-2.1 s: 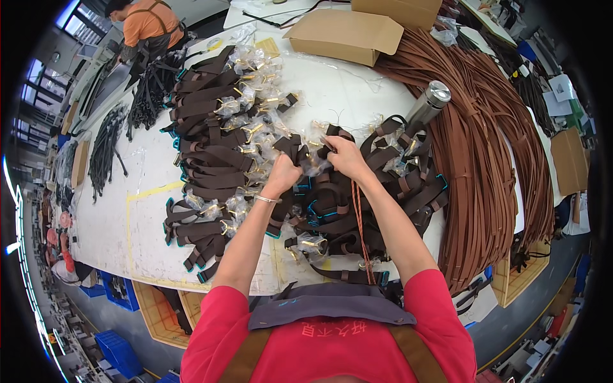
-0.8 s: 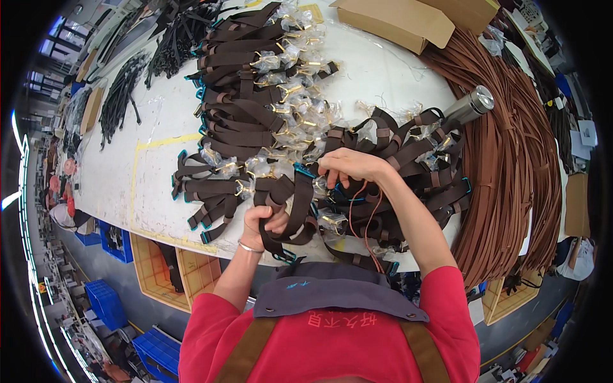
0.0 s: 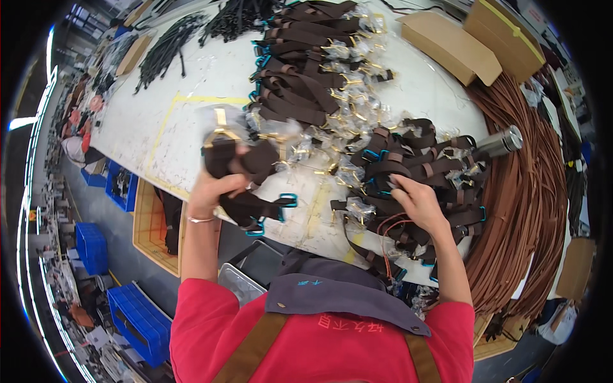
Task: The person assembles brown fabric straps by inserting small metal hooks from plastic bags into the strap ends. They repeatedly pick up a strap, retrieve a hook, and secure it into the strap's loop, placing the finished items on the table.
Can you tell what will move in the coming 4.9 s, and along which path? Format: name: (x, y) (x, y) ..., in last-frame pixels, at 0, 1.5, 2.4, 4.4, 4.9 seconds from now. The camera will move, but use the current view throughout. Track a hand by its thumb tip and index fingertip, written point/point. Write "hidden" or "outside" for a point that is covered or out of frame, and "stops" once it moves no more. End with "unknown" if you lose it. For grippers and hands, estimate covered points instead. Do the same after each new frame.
thread snips on orange cord: (393, 185) (256, 195) (254, 60) (406, 252) (564, 229)
bundle of brown straps with bagged hooks: hidden (247, 179) (270, 37) (311, 50) (311, 50)
left hand: (240, 180)/(242, 150) (248, 168)/(240, 167) (266, 34)/(284, 7) (426, 158)/(411, 160) (435, 158)/(419, 158)
right hand: (397, 193)/(397, 179) (238, 191)/(249, 188) (239, 43)/(249, 47) (409, 259)/(410, 246) (579, 243)/(568, 208)

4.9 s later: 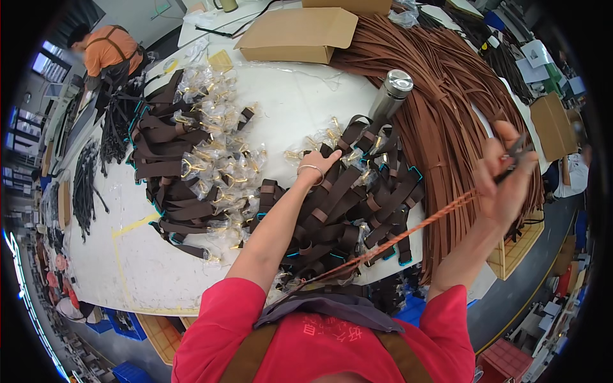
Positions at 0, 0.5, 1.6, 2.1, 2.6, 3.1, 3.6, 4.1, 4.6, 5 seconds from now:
thread snips on orange cord: (512, 158) (356, 135) (295, 149) (309, 150) (316, 152) (336, 153) (346, 160) (297, 179) (276, 208) (257, 236)
handful of brown straps with hooks: hidden (296, 167) (259, 149) (250, 150) (241, 156) (186, 184) (305, 180) (238, 174) (192, 207) (191, 244)
left hand: (339, 157)/(326, 165) (305, 146)/(302, 154) (255, 138)/(255, 150) (247, 145)/(255, 130) (238, 150)/(245, 124) (207, 196)/(208, 149) (304, 191)/(294, 181) (253, 191)/(254, 164) (209, 208)/(205, 194) (190, 238)/(188, 222)
right hand: (543, 162)/(506, 127) (371, 124)/(361, 129) (296, 155)/(303, 155) (310, 156)/(319, 154) (314, 159)/(315, 153) (334, 156)/(338, 149) (347, 155)/(343, 158) (296, 163)/(285, 175) (271, 227)/(264, 226) (260, 246)/(263, 228)

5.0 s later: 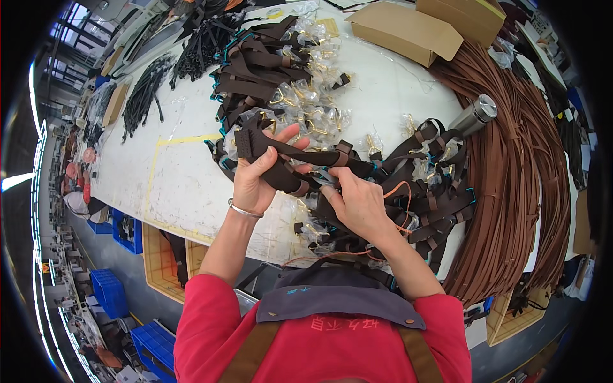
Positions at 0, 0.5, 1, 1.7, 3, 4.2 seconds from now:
thread snips on orange cord: (327, 180) (313, 198) (291, 206) (287, 221) (302, 208) (321, 198)
handful of brown straps with hooks: (268, 155) (252, 179) (245, 189) (246, 190) (256, 172) (291, 187)
left hand: (271, 148)/(275, 134) (256, 175)/(256, 158) (254, 208)/(253, 182) (256, 223)/(255, 198) (269, 191)/(282, 152) (301, 199)/(300, 196)
right hand: (326, 190)/(336, 175) (319, 208)/(330, 198) (297, 216)/(308, 209) (293, 228)/(300, 217) (306, 221)/(309, 204) (335, 203)/(340, 198)

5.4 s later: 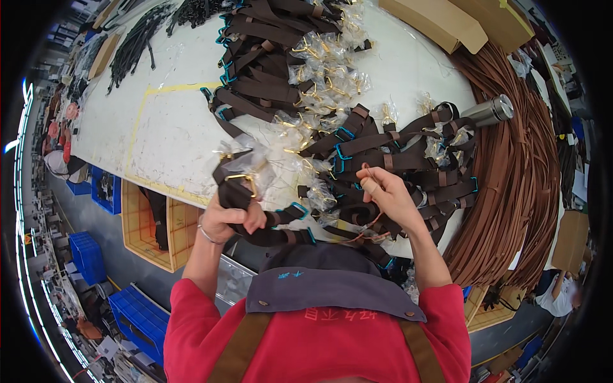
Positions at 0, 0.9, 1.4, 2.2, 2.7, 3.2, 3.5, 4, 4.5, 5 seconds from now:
thread snips on orange cord: (367, 177) (293, 227) (349, 188) (346, 181) (345, 178) (284, 235) (317, 218) hidden hidden hidden
handful of brown straps with hooks: (244, 199) (285, 204) (247, 215) (249, 213) (252, 214) (276, 205) (239, 215) (238, 0) (270, 5) (269, 9)
left hand: (239, 216)/(253, 197) (289, 207)/(299, 200) (237, 215)/(249, 204) (235, 207)/(249, 192) (256, 211)/(263, 204) (277, 212)/(291, 201) (236, 220)/(245, 200) (264, 21)/(253, 8) (276, 32)/(289, 2) (328, 147)/(322, 143)
right hand: (361, 186)/(357, 185) (307, 224)/(305, 217) (340, 202)/(344, 185) (310, 187)/(310, 179) (353, 189)/(356, 178) (297, 234)/(300, 227) (327, 220)/(324, 212) (471, 262)/(453, 249) (507, 251)/(502, 232) (375, 152)/(377, 136)

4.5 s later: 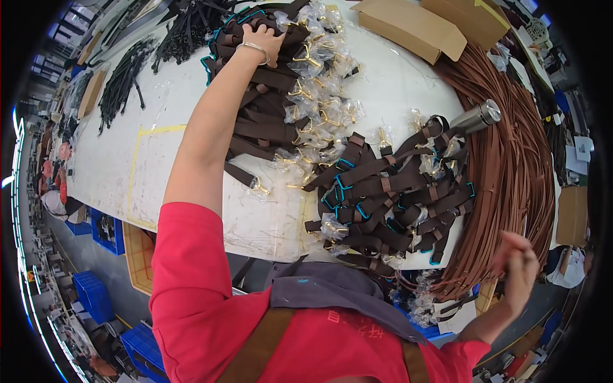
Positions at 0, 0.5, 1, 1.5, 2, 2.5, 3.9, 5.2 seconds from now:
thread snips on orange cord: hidden hidden hidden hidden hidden hidden (369, 177) (312, 221)
handful of brown straps with hooks: hidden (335, 168) (300, 169) (280, 228) (269, 196) (266, 187) (308, 188) (223, 212)
left hand: (266, 68)/(274, 35) (329, 178)/(323, 173) (287, 170)/(287, 169) (273, 218)/(284, 209) (260, 194)/(266, 185) (266, 187)/(257, 181) (319, 203)/(312, 194) (213, 203)/(210, 187)
right hand: (508, 254)/(502, 238) (374, 178)/(375, 161) (390, 161)/(387, 155) (344, 173)/(342, 175) (324, 190)/(325, 195) (333, 202)/(330, 195) (363, 155)/(352, 172) (311, 217)/(312, 221)

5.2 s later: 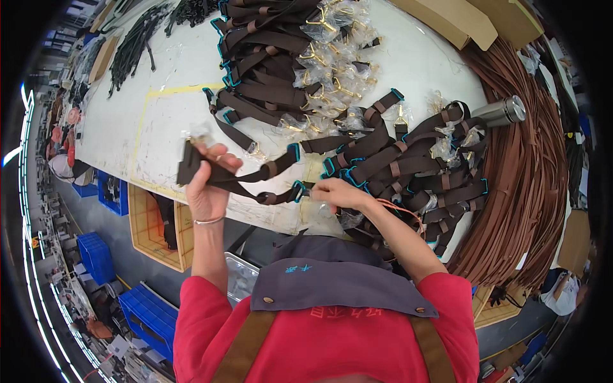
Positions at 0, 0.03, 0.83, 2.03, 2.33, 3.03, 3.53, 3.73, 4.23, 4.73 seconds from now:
thread snips on orange cord: (314, 192) (312, 193) (322, 188) (330, 156) (322, 146) (359, 152) (370, 191) (379, 180) (398, 156) (422, 146)
handful of brown straps with hooks: (216, 175) (208, 177) (282, 212) (222, 199) (264, 203) (274, 204) (147, 81) (249, 4) (284, 12) (284, 12)
single brown strap with teal buckle: (381, 107) (381, 107) (381, 107) (381, 107) (381, 107) (381, 107) (381, 107) (381, 107) (381, 107) (372, 123)
left hand: (205, 165)/(205, 148) (197, 169)/(196, 152) (294, 205)/(300, 205) (202, 187)/(223, 154) (249, 182)/(275, 178) (279, 225)/(285, 205) (171, 67)/(163, 49) (285, 16)/outside (304, 45)/(315, 31) (358, 157)/(361, 146)
right hand: (313, 188)/(315, 193) (314, 192)/(317, 196) (331, 192)/(334, 188) (335, 161)/(340, 160) (330, 150)/(331, 146) (339, 157)/(328, 163) (361, 192)/(349, 186) (375, 203)/(365, 193) (389, 157)/(383, 152) (413, 140)/(395, 141)

